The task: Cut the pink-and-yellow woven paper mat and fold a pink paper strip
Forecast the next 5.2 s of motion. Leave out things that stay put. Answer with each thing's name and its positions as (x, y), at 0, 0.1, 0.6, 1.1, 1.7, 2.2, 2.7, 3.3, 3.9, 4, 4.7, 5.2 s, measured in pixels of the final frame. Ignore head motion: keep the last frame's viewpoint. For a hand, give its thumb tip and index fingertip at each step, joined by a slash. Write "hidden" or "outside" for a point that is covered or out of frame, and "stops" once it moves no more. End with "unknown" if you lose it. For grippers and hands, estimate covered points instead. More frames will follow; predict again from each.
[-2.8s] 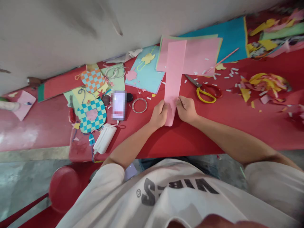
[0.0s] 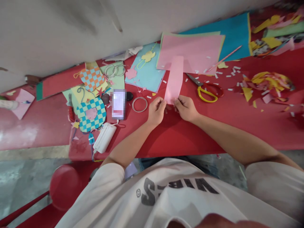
folded pink paper strip: (174, 81) (174, 81) (173, 67) (164, 81) (166, 94) (165, 91) (155, 89) (143, 88) (141, 91) (141, 91) (138, 94) (138, 93)
left hand: (167, 99)/(164, 107) (167, 99)/(163, 106) (171, 101)/(171, 95) (169, 103)/(170, 96) (166, 98)/(168, 94) (169, 104)/(167, 92) (165, 100)/(157, 87) (155, 95)/(145, 86) (156, 95)/(142, 85) (156, 94)/(145, 84) (161, 96)/(156, 87) (161, 95)/(156, 88)
right hand: (173, 98)/(176, 108) (172, 99)/(176, 108) (171, 117)/(177, 117) (174, 100)/(177, 93) (171, 99)/(174, 95) (172, 100)/(172, 96) (168, 104)/(170, 100) (164, 117)/(164, 105) (168, 112)/(165, 99) (168, 112)/(165, 98) (168, 110)/(168, 97) (168, 108)/(168, 97)

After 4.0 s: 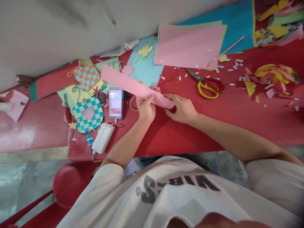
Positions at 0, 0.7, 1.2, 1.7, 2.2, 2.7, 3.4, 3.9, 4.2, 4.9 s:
folded pink paper strip: (138, 89) (135, 92) (135, 91) (134, 89) (134, 90) (134, 90) (133, 84) (134, 82) (133, 82) (136, 80)
left hand: (154, 92)/(142, 81) (159, 94)/(154, 84) (159, 93)/(154, 85) (160, 94)/(155, 88) (160, 94)/(156, 89) (160, 94)/(156, 89) (157, 93)/(155, 91) stops
right hand: (167, 110)/(164, 96) (167, 108)/(166, 95) (167, 106)/(166, 94) (168, 104)/(168, 99) (168, 101)/(169, 99) (171, 100)/(168, 98) (166, 107)/(164, 106) (165, 109)/(163, 107) (164, 109)/(164, 110) (163, 112)/(168, 114)

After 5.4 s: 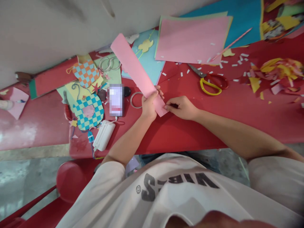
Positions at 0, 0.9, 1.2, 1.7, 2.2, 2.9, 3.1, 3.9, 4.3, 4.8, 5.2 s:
folded pink paper strip: (140, 76) (150, 75) (149, 74) (147, 74) (162, 73) (176, 77) (176, 77) (175, 79) (174, 78) (185, 83) (185, 91)
left hand: (159, 90)/(159, 89) (162, 92)/(164, 90) (162, 92)/(164, 91) (163, 91)/(163, 92) (171, 96)/(170, 100) (172, 96)/(172, 96) (171, 95)/(173, 96) (179, 105)/(172, 95) (177, 103)/(173, 93) (179, 113)/(180, 98) (176, 114)/(180, 94)
right hand: (165, 107)/(169, 110) (165, 108)/(171, 112) (165, 108)/(172, 112) (167, 104)/(169, 108) (171, 98)/(173, 98) (174, 96)/(180, 97) (174, 97)/(177, 97) (174, 96)/(178, 96) (172, 95)/(177, 95) (187, 101)/(172, 94) (179, 104)/(171, 95)

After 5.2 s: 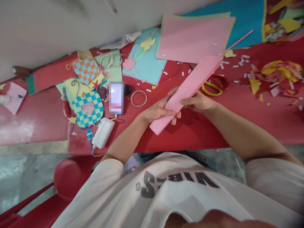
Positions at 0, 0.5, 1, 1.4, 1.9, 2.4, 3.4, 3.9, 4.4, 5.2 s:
folded pink paper strip: (186, 91) (175, 100) (171, 107) (172, 96) (170, 87) (172, 84) (174, 85) (174, 85) (177, 83) (176, 80)
left hand: (177, 113)/(181, 93) (174, 98)/(172, 88) (169, 93)/(166, 97) (167, 90)/(165, 93) (167, 91)/(163, 90) (177, 102)/(169, 81) (175, 104)/(169, 82) (173, 102)/(169, 80) (167, 92)/(173, 88) (175, 100)/(167, 98)
right hand: (179, 103)/(172, 94) (174, 94)/(174, 94) (176, 93)/(177, 97) (176, 88)/(182, 92) (176, 90)/(180, 91) (176, 94)/(177, 94) (176, 97)/(177, 96) (176, 96)/(178, 89) (181, 84)/(185, 82) (177, 94)/(180, 91)

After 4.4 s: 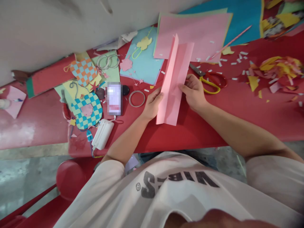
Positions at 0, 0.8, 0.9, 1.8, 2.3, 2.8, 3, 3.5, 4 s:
folded pink paper strip: (174, 83) (173, 80) (174, 80) (163, 84) (163, 80) (170, 79) (172, 82) (172, 81) (179, 93)
left hand: (165, 92)/(170, 88) (173, 99)/(165, 97) (173, 101)/(165, 98) (163, 95)/(162, 86) (165, 98)/(161, 86) (159, 90)/(152, 76) (163, 93)/(152, 77) (168, 98)/(159, 77) (174, 104)/(171, 95)
right hand: (178, 83)/(182, 81) (174, 93)/(177, 90) (173, 95)/(176, 92) (172, 89)/(176, 90) (168, 101)/(175, 82) (174, 89)/(182, 73) (172, 91)/(180, 81) (168, 99)/(176, 88) (180, 93)/(182, 83)

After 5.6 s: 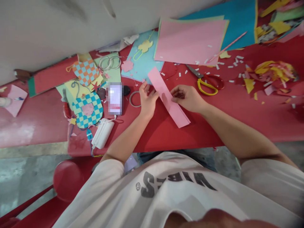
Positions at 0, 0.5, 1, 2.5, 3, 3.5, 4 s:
folded pink paper strip: (169, 99) (163, 98) (156, 102) (148, 96) (153, 106) (163, 114) (177, 118)
left hand: (158, 89)/(146, 82) (159, 88)/(157, 84) (141, 83)/(139, 76) (146, 86)/(144, 87) (128, 79)/(138, 96) (142, 80)/(148, 97) (162, 92)/(165, 93)
right hand: (169, 101)/(172, 96) (166, 108)/(171, 107) (169, 119)/(162, 107) (166, 107)/(167, 109) (161, 113)/(162, 115) (162, 117)/(163, 120) (165, 102)/(166, 109)

